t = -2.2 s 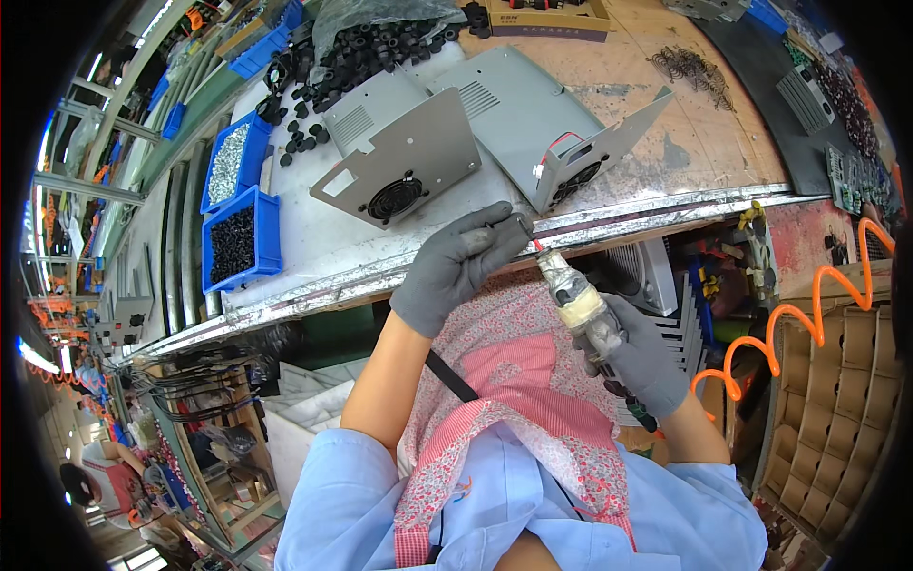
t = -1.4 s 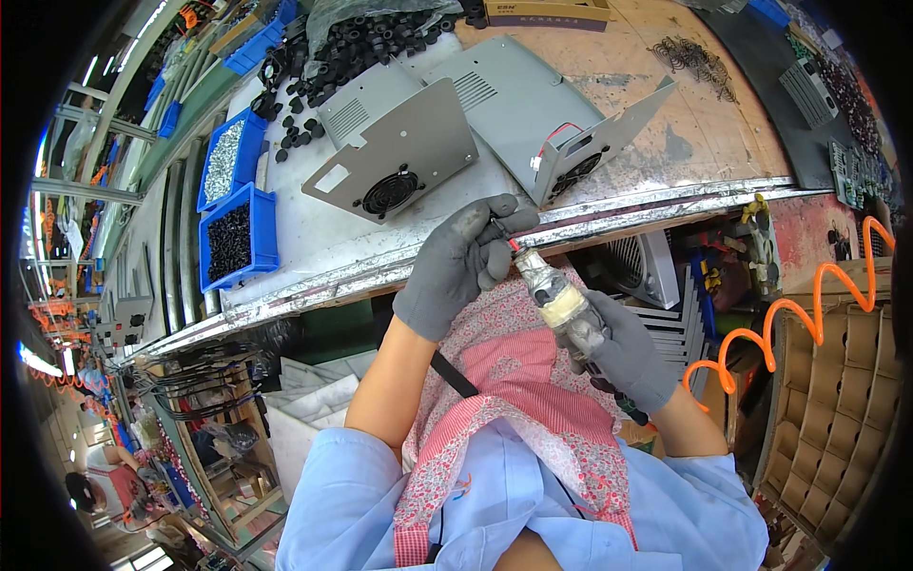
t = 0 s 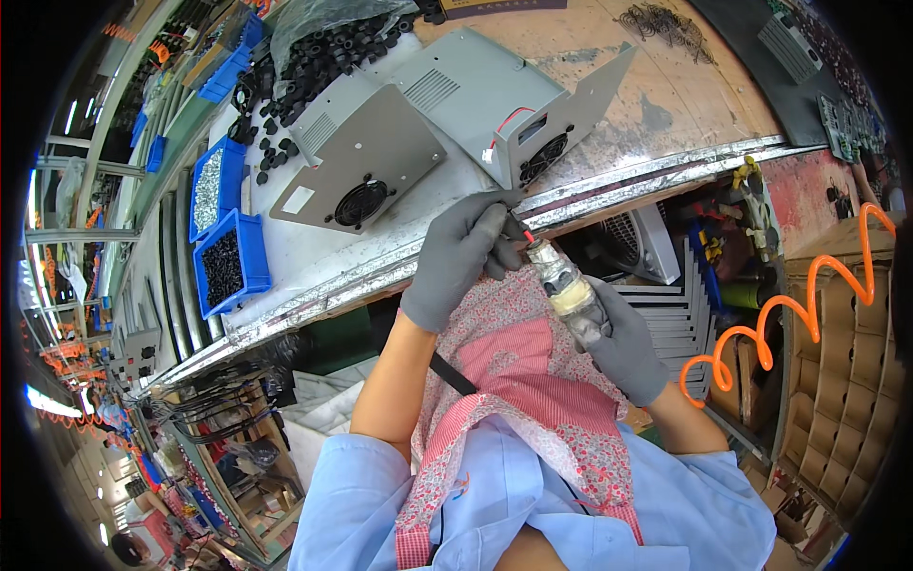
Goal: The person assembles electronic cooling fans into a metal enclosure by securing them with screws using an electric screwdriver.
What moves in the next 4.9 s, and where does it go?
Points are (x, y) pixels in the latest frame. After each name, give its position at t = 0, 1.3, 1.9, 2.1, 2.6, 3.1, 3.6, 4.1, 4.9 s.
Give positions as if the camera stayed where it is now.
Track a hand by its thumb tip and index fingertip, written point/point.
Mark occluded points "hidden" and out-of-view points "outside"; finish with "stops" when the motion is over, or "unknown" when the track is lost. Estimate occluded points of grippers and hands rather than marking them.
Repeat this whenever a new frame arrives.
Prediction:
pneumatic screwdriver with taped body: (575, 303) (591, 275) (564, 299) (564, 301) (572, 306) (626, 256) (626, 233) (675, 253) (782, 158)
gray metal enclosure with fan: (509, 108) (509, 108) (509, 108) (509, 108) (509, 108) (509, 108) (517, 103) (521, 101) (480, 116)
left hand: (500, 211)/(516, 201) (484, 178)/(494, 184) (454, 186)/(483, 198) (459, 189)/(485, 199) (473, 197)/(510, 193) (516, 184)/(478, 147) (549, 172)/(526, 139) (545, 170)/(525, 140) (502, 206)/(479, 167)
right hand: (573, 323)/(579, 279) (588, 285)/(591, 259) (562, 315)/(564, 273) (561, 316)/(564, 278) (579, 301)/(561, 303) (625, 265)/(621, 240) (627, 247)/(628, 219) (673, 268)/(678, 240) (741, 148)/(756, 135)

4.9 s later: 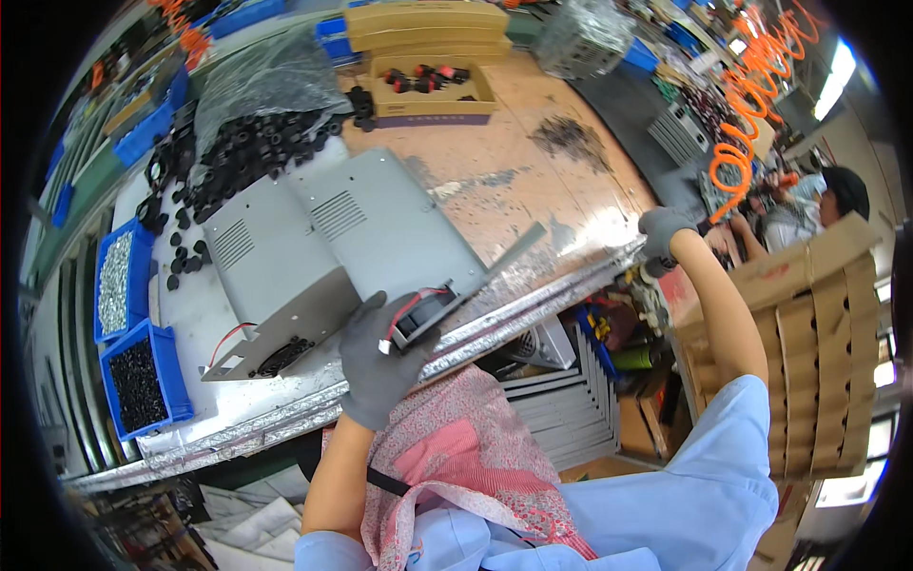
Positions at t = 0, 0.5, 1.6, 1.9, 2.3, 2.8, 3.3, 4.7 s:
pneumatic screwdriver with taped body: (671, 250) (653, 244) stops
gray metal enclosure with fan: (411, 246) (394, 244) (406, 249) (391, 285) (384, 278) (384, 269) (373, 264) (321, 384)
red and black rocker switch: hidden hidden (542, 319) (459, 344) (457, 335) (429, 312) (416, 294) (418, 318)
red and black rocker switch: hidden hidden (568, 308) (499, 326) (499, 330) (502, 306) (495, 282) (280, 356)
left hand: (431, 334)/(410, 299) (438, 351)/(421, 313) (434, 329)/(407, 288) (421, 356)/(386, 300) (454, 347)/(412, 273) (447, 324)/(414, 275) (454, 302)/(396, 249) (230, 360)/(233, 325)
right hand: (631, 244)/(644, 229) (443, 91)/(441, 60) (539, 357)/(531, 294) (449, 357)/(463, 310) (454, 346)/(458, 309) (459, 317)/(460, 262) (450, 298)/(460, 256) (284, 362)/(279, 330)

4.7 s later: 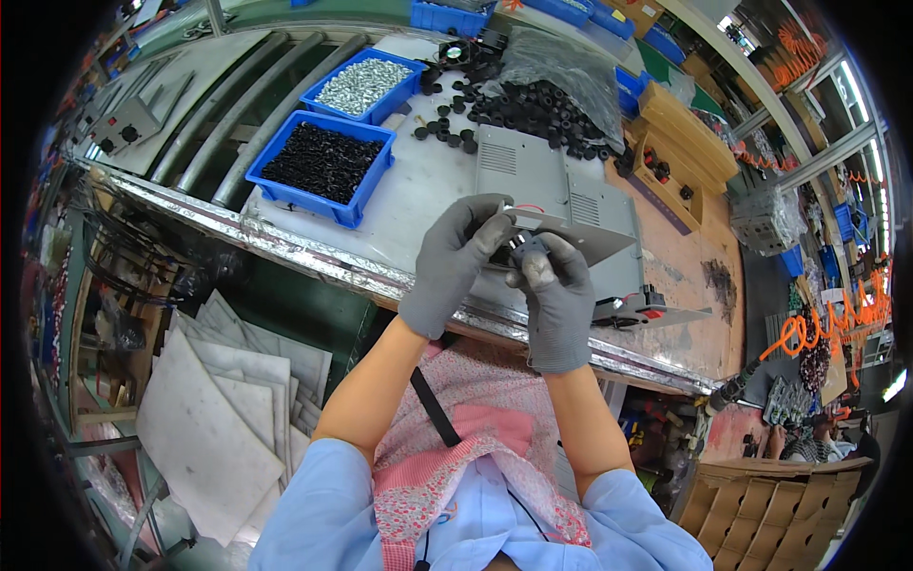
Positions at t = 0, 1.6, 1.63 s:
red and black rocker switch: (528, 251) (530, 209) (527, 211)
left hand: (501, 219)/(502, 202) (521, 213)/(507, 169) (518, 212)/(506, 169)
right hand: (534, 257)/(540, 236) (529, 220)/(551, 196) (532, 219)/(551, 197)

